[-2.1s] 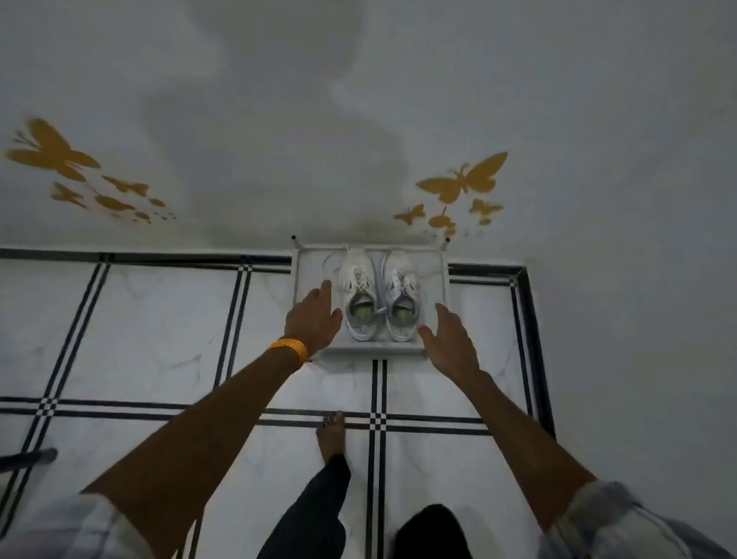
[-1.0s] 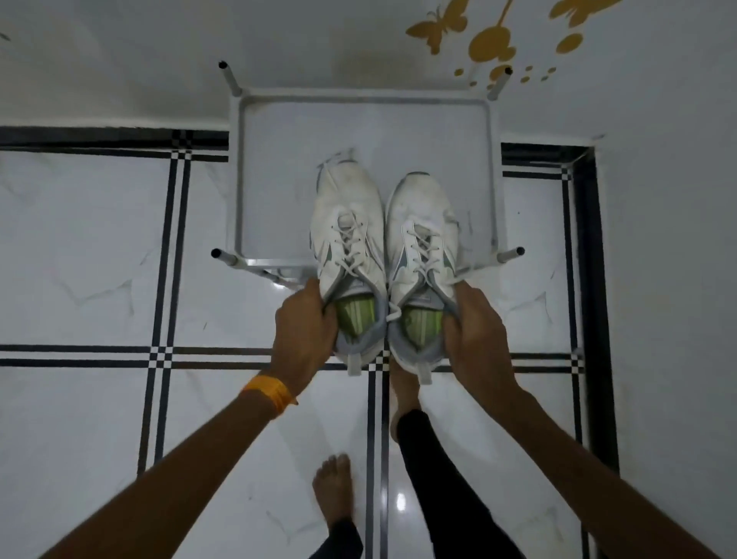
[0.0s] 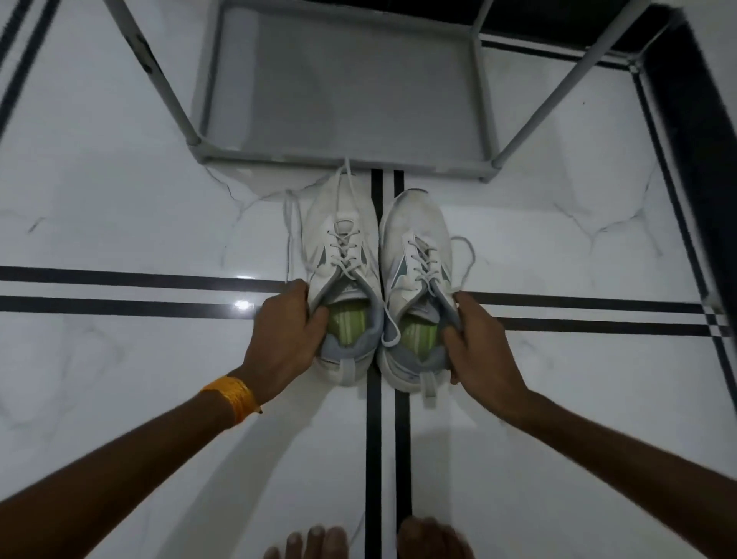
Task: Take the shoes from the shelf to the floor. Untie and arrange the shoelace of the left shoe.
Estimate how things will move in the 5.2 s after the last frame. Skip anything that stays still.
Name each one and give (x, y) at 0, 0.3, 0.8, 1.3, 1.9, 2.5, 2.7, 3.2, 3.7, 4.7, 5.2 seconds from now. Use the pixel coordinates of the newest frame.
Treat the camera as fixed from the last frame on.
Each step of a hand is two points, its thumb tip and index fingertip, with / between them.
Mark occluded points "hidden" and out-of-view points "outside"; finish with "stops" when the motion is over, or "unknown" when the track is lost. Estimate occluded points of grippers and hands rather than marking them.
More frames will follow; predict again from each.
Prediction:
white and grey sneaker (left foot): (342, 274) (344, 289) (347, 293) (347, 292) (348, 316) (349, 310) (349, 317) (350, 307) (348, 308) (341, 287) (345, 288)
white and grey sneaker (right foot): (416, 288) (409, 327) (438, 390) stops
left hand: (326, 297)/(315, 310) (315, 260)/(323, 244) (329, 264)/(322, 281) (347, 287)/(314, 292) (421, 258)/(383, 259) (383, 147)/(365, 198) (357, 166)/(378, 187) (386, 199)/(379, 182) (361, 161)/(364, 207) (320, 262)/(320, 259) (303, 292)/(322, 264)
right hand: (446, 323)/(437, 304) (403, 267)/(396, 235) (386, 271)/(380, 275) (358, 290)/(390, 286) (401, 157)/(406, 153) (376, 185)/(378, 197) (432, 100)/(420, 117) (419, 97)/(406, 85) (362, 198)/(359, 196) (367, 288)/(372, 286) (395, 284)/(397, 283)

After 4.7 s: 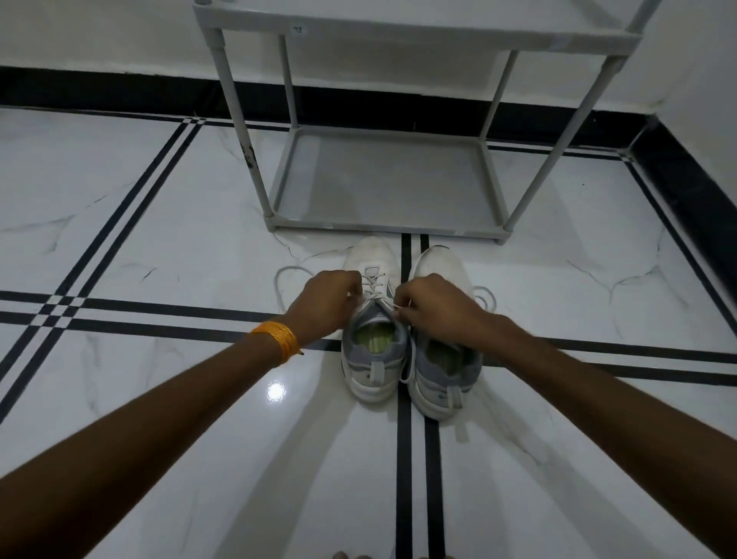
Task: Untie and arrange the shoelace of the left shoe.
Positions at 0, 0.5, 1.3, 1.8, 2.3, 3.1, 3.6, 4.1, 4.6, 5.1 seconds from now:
left hand: (358, 293)/(358, 293) (342, 320)/(360, 297) (363, 261)/(371, 271) (376, 271)/(383, 267) (389, 285)/(384, 264) (380, 297)/(386, 277) (376, 280)/(382, 288) (341, 270)/(337, 278) (327, 285)/(321, 298) (325, 292)/(322, 304)
right hand: (396, 313)/(400, 314) (421, 313)/(422, 314) (384, 278)/(373, 272) (390, 286)/(378, 269) (388, 285)/(394, 270) (387, 291)/(387, 285) (384, 294)/(385, 274) (414, 285)/(410, 278) (434, 317)/(429, 316) (434, 318)/(429, 316)

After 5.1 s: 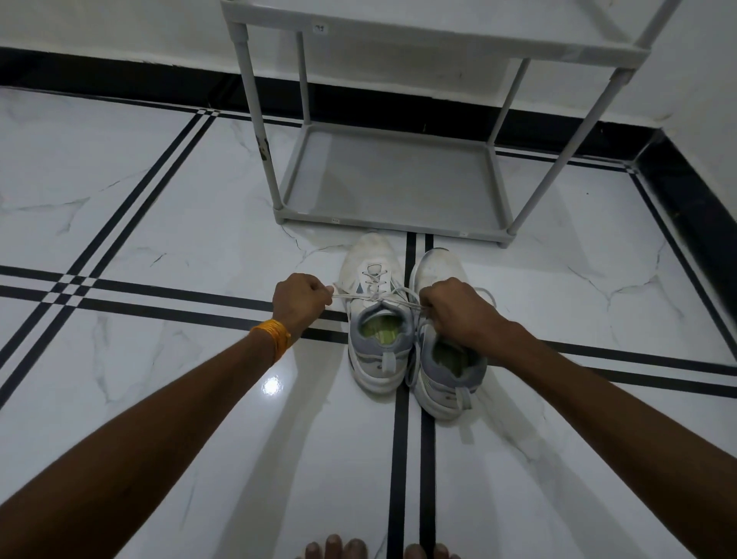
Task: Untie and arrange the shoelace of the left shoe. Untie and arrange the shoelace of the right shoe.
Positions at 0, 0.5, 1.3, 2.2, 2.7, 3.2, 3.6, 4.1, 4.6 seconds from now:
white and grey sneaker (left foot): (378, 310) (379, 311) (378, 315) (357, 300) stops
white and grey sneaker (right foot): (446, 339) (446, 339) (446, 339) (451, 328) (440, 318) (441, 321) (442, 320) (455, 324) (453, 320)
left hand: (331, 284)/(327, 296) (371, 290)/(372, 284) (361, 283)/(354, 299) (423, 296)/(430, 288) (423, 300)/(420, 299) (434, 327)/(418, 304) (442, 313)/(421, 314) (486, 294)/(464, 283) (473, 253)/(467, 273)
right hand: (436, 314)/(431, 313) (391, 301)/(401, 297) (409, 315)/(405, 299) (464, 342)/(469, 316) (464, 311)/(463, 320) (443, 328)/(473, 326) (453, 304)/(484, 311) (465, 219)/(489, 241) (457, 287)/(461, 281)

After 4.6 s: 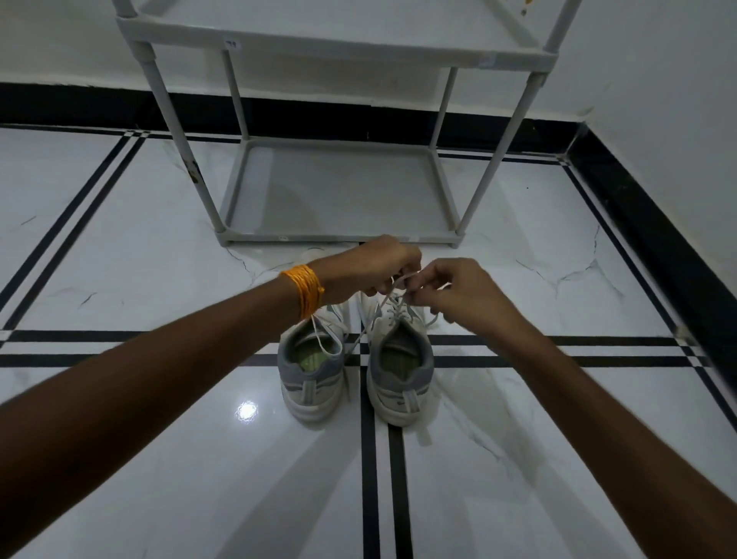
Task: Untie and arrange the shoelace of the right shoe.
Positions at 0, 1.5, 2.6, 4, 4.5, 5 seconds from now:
left hand: (417, 262)/(414, 283) (412, 275)/(394, 284) (330, 291)/(309, 288) (370, 324)/(388, 296) (374, 274)/(381, 297) (369, 248)/(358, 276)
right hand: (406, 298)/(410, 292) (413, 244)/(417, 251) (479, 325)/(492, 329) (424, 338)/(418, 316) (429, 318)/(426, 329) (430, 322)/(423, 333)

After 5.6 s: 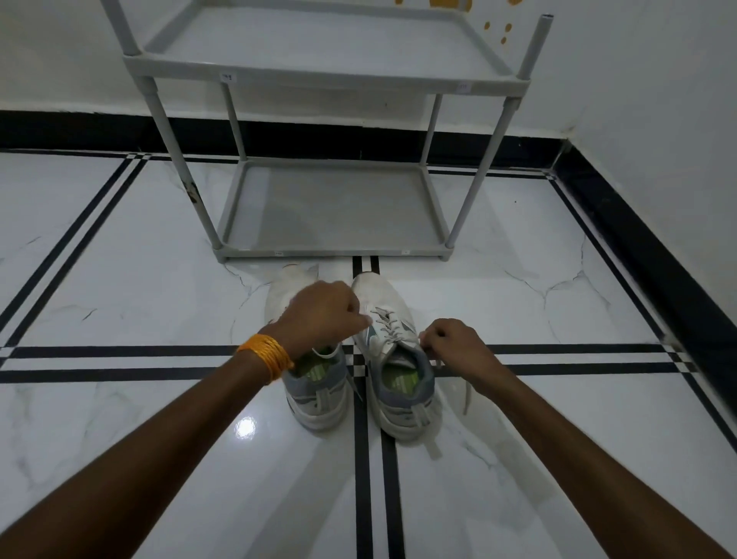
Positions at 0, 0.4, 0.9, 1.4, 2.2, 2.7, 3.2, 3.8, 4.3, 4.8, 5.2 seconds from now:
left hand: (373, 312)/(349, 328) (369, 287)/(381, 304) (387, 297)/(398, 292) (404, 312)/(387, 291) (385, 317)/(403, 298) (386, 307)/(394, 323) (386, 297)/(392, 314) (375, 298)/(390, 295) (336, 321)/(339, 316) (334, 317)/(332, 317) (352, 303)/(354, 284)
right hand: (425, 335)/(425, 350) (415, 304)/(401, 310) (406, 299)/(394, 294) (401, 309)/(407, 293) (406, 315)/(400, 312) (403, 302)/(402, 313) (393, 305)/(398, 306) (413, 309)/(421, 311) (454, 348)/(462, 354) (452, 351)/(458, 358) (438, 334)/(440, 324)

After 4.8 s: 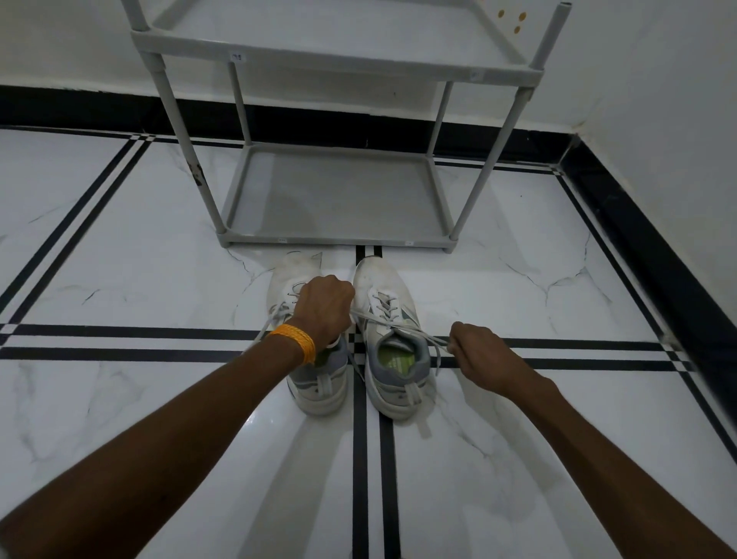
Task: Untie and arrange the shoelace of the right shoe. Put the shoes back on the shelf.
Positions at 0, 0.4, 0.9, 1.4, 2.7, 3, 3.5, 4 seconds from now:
white and grey sneaker (left foot): (297, 313) (297, 313) (297, 313) (297, 313) (319, 262) (315, 67) hidden hidden
white and grey sneaker (right foot): (390, 335) (392, 335) (392, 337) (392, 338) (380, 309) (402, 277) outside outside
left hand: (337, 304)/(335, 305) (356, 292)/(358, 273) (368, 321)/(378, 304) (378, 303)/(365, 307) (305, 317)/(303, 285) (301, 278)/(300, 231) outside outside
right hand: (453, 343)/(459, 350) (441, 326)/(442, 316) (410, 319)/(419, 328) (425, 360)/(427, 345) (410, 315)/(412, 299) (447, 291)/(444, 260) outside outside

